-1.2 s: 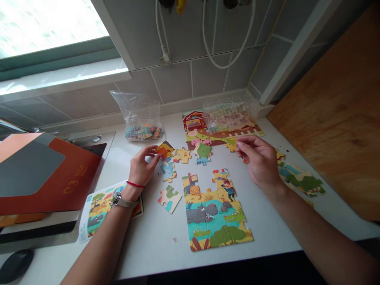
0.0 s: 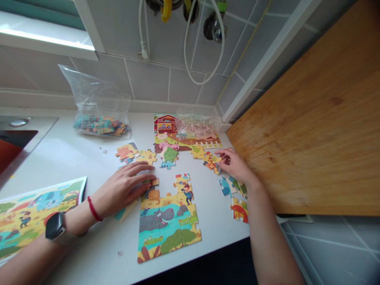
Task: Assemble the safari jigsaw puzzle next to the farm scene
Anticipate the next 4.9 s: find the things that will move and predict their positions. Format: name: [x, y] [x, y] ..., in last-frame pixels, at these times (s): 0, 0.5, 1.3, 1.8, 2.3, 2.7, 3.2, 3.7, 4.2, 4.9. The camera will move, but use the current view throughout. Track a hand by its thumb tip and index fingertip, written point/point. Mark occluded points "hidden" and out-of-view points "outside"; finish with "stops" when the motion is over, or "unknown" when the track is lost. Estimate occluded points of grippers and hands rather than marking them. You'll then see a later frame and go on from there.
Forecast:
yellow leopard puzzle piece: [212, 162] [213, 158] [179, 172] [162, 185] [163, 187] [163, 189] [163, 190] [165, 191] [161, 192] [161, 192]
left hand: [149, 184]/[156, 179] [149, 182]/[155, 179] [148, 184]/[154, 180] [150, 191]/[156, 188] [153, 190]/[157, 186] [153, 191]/[156, 188] [154, 196]/[157, 193] [158, 212]/[170, 193] [160, 214]/[171, 192] [155, 203]/[161, 196]
right hand: [218, 162]/[214, 155] [208, 162]/[212, 151] [185, 168]/[188, 165] [171, 186]/[168, 180] [172, 187]/[165, 174] [171, 189]/[166, 175] [171, 191]/[165, 181] [171, 191]/[168, 181] [187, 169]/[183, 168] [185, 168]/[188, 175]

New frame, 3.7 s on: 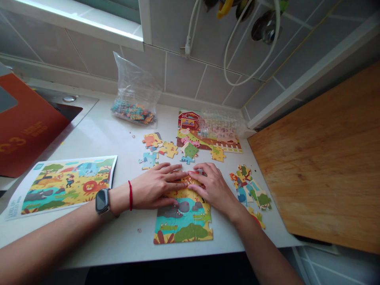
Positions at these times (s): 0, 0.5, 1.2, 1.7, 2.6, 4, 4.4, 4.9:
left hand: [176, 203]/[189, 187] [177, 204]/[189, 186] [174, 193]/[180, 188] [158, 158]/[163, 158] [160, 166]/[164, 159] [154, 170]/[155, 151] [156, 168]/[157, 157] [159, 166]/[158, 164]
right hand: [189, 186]/[187, 175] [208, 168]/[204, 166] [208, 166]/[207, 174] [198, 180]/[202, 191] [197, 183]/[201, 193] [196, 184]/[199, 191] [202, 179]/[202, 184] [244, 173]/[249, 167]

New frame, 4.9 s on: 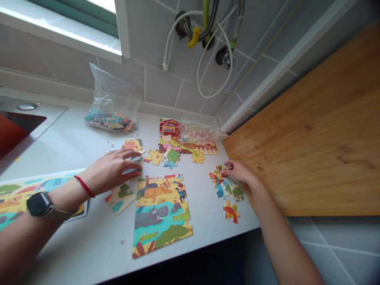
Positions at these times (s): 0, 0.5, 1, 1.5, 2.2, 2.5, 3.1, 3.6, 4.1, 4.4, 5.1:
green foliage and brown branch puzzle piece: [221, 170] [217, 167] [169, 166] [144, 169] [151, 160] [144, 169] [147, 170] [148, 171] [149, 169] [149, 169] [149, 166]
left hand: [142, 172]/[141, 171] [140, 165]/[146, 167] [140, 174]/[147, 165] [124, 171]/[137, 162] [144, 156]/[145, 163] [146, 158]/[146, 163] [138, 163]/[143, 163] [140, 168]/[144, 163] [142, 172]/[144, 164] [143, 171]/[145, 164] [147, 169]/[145, 162]
right hand: [221, 171]/[225, 166] [216, 166]/[218, 159] [172, 161]/[177, 157] [144, 162]/[143, 159] [156, 158]/[160, 150] [148, 169]/[147, 163] [152, 167]/[154, 167] [153, 167]/[155, 168] [154, 169]/[154, 167] [154, 168]/[154, 167] [153, 169]/[154, 160]

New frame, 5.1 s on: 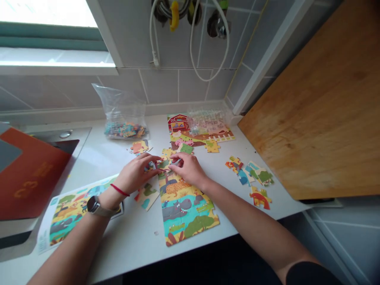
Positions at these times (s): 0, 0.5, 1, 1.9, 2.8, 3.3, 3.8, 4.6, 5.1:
green foliage and brown branch puzzle piece: [166, 165] [171, 160] [171, 159] [207, 180] [207, 180] [207, 180] [207, 180] [204, 182] [212, 178]
left hand: [163, 168]/[161, 161] [165, 168]/[166, 158] [165, 166]/[169, 156] [165, 165]/[168, 163] [168, 166]/[172, 164] [166, 165]/[170, 165] [137, 151]/[140, 149] [142, 223]/[148, 214] [143, 222]/[148, 213]
right hand: [169, 167]/[168, 158] [175, 159]/[174, 157] [177, 158]/[177, 158] [225, 171]/[224, 163] [232, 164]/[232, 158] [235, 164]/[232, 161] [252, 170]/[246, 169] [206, 193]/[201, 182] [212, 181]/[202, 173]

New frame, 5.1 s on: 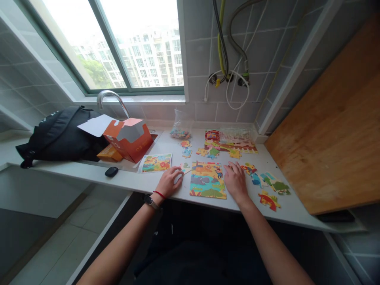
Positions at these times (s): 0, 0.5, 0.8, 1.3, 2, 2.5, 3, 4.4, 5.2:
green treetop puzzle piece: [281, 188] [281, 188] [281, 188] [281, 188] [281, 188] [277, 186] [264, 175] [197, 159] [197, 157]
left hand: [181, 177]/[184, 175] [182, 177]/[184, 175] [182, 177]/[184, 175] [182, 177]/[184, 175] [183, 178]/[184, 174] [182, 177]/[183, 174] [182, 178]/[183, 174] [180, 176]/[183, 172] [195, 170]/[198, 163]
right hand: [227, 172]/[221, 166] [195, 208]/[200, 181] [195, 203]/[200, 181] [195, 202]/[199, 182] [225, 183]/[224, 174] [275, 194]/[274, 179] [266, 175]/[264, 171] [199, 154]/[197, 155] [203, 161]/[200, 158]

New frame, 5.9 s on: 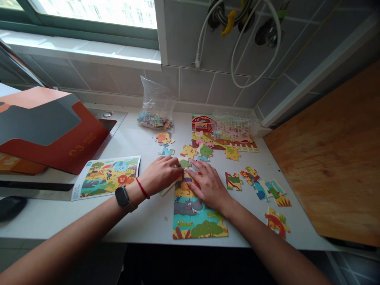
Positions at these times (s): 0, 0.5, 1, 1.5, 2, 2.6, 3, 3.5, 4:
left hand: [181, 173]/[182, 172] [183, 174]/[182, 171] [184, 177]/[186, 159] [183, 184]/[185, 167] [175, 164]/[183, 155] [166, 164]/[178, 169] [165, 169]/[178, 174] [167, 171]/[182, 175] [173, 175]/[182, 174]
right hand: [189, 182]/[184, 171] [189, 184]/[184, 170] [198, 174]/[191, 167] [210, 165]/[202, 165] [225, 161]/[219, 159] stops

